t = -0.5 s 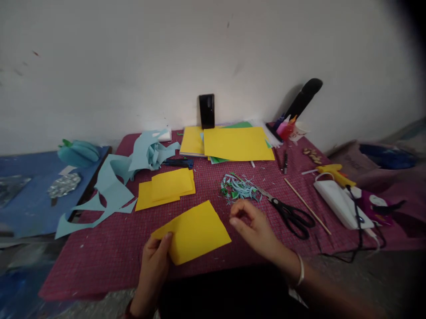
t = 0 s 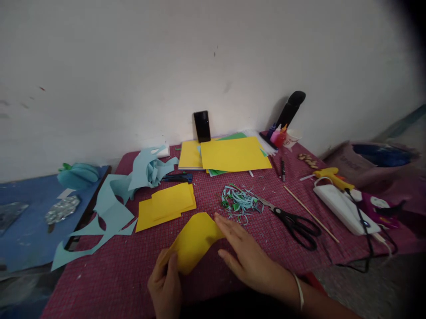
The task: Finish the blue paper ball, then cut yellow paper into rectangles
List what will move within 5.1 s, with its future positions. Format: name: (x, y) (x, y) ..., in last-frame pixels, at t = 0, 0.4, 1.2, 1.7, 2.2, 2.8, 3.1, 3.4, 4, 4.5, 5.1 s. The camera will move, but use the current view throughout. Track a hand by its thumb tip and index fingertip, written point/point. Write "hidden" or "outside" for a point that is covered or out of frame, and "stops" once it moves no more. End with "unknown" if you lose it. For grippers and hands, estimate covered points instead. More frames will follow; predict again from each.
yellow paper rectangle: (195, 240) (200, 246) (203, 253) (164, 250) (184, 258) (212, 269) (216, 261) (216, 261) (216, 260) (220, 259) (215, 259)
small yellow paper rectangles: hidden hidden (228, 231) (214, 218) (190, 205) (192, 209) stops
left hand: (175, 254)/(175, 249) (180, 251)/(180, 249) (193, 262)/(186, 251) (157, 260)/(158, 259) unknown
right hand: (225, 251)/(214, 220) (224, 238)/(220, 240) (231, 241)/(234, 237) (224, 207)/(225, 208) (195, 196)/(196, 188) (239, 263)/(235, 265) (243, 260)/(239, 262) (237, 250)/(240, 254) (236, 245)/(239, 245) (236, 244)/(242, 239) (235, 243)/(240, 240)

